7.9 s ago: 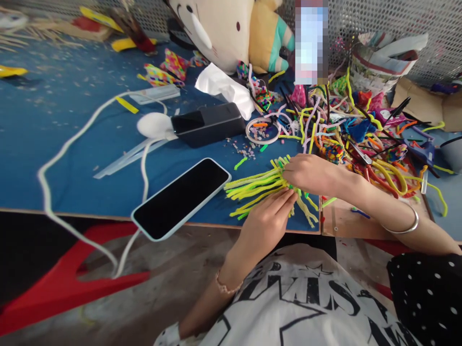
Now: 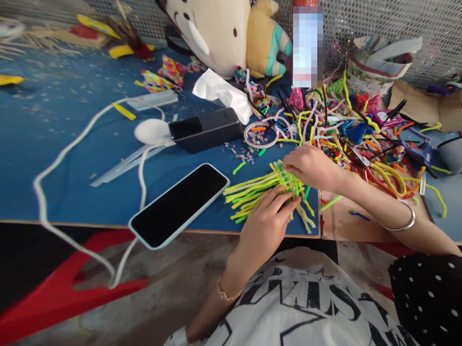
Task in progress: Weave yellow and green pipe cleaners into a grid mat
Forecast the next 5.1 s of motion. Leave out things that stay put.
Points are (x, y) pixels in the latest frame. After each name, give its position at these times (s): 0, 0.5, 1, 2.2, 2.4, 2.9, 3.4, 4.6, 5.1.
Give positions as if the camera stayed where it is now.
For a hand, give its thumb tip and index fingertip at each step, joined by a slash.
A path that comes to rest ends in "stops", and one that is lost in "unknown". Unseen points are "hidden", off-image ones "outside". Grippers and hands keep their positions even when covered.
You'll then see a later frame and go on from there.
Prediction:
left hand: (286, 208)/(301, 199) (285, 208)/(301, 201) (285, 209)/(301, 201) (288, 201)/(289, 181) (287, 199)/(289, 180) stops
right hand: (287, 166)/(287, 173) (284, 167)/(284, 175) (286, 171)/(282, 178) (294, 168)/(286, 169) (293, 168)/(288, 172) (295, 169)/(287, 171) (293, 169)/(289, 168) (302, 170)/(289, 169) (297, 172)/(285, 172)

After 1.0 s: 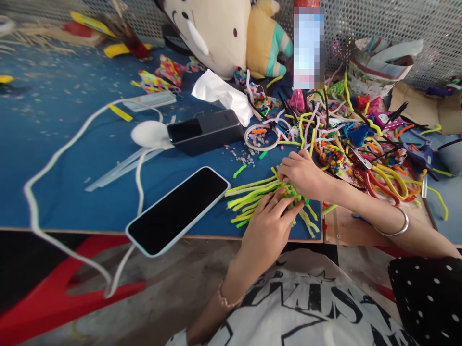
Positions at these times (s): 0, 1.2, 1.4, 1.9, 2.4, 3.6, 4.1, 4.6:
left hand: (287, 213)/(303, 204) (290, 205)/(291, 184) (289, 203)/(291, 184) (288, 201)/(291, 184) stops
right hand: (288, 174)/(283, 181) (296, 170)/(288, 172) (295, 171)/(289, 174) (297, 172)/(289, 173) (294, 172)/(290, 171) (304, 173)/(290, 172) (299, 175)/(286, 175) (296, 179)/(279, 176)

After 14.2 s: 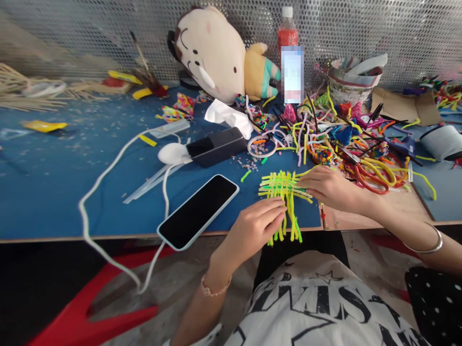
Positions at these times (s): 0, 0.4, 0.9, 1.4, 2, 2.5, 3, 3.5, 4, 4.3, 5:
yellow and green woven pipe cleaner mat: (282, 198) (281, 197) (282, 196) (282, 196) (282, 197) (281, 197) (281, 196) (282, 197) (287, 200) (291, 195) (293, 194)
left hand: (283, 214)/(290, 210) (296, 207)/(299, 194) (291, 205)/(297, 192) (292, 205)/(295, 190) (291, 204)/(295, 192) (291, 205)/(294, 197) (290, 204)/(294, 197) (281, 179)/(283, 167) (289, 180)/(287, 176) (294, 177)/(293, 170) (295, 176)/(295, 169)
right hand: (303, 190)/(296, 190) (299, 193)/(298, 194) (295, 173)/(293, 176) (287, 176)/(289, 179) (287, 178)/(290, 181) (285, 173)/(290, 177) (295, 172)/(297, 175) (299, 179)/(297, 181) (301, 179)/(297, 178) (306, 175)/(303, 178) (308, 174)/(312, 176)

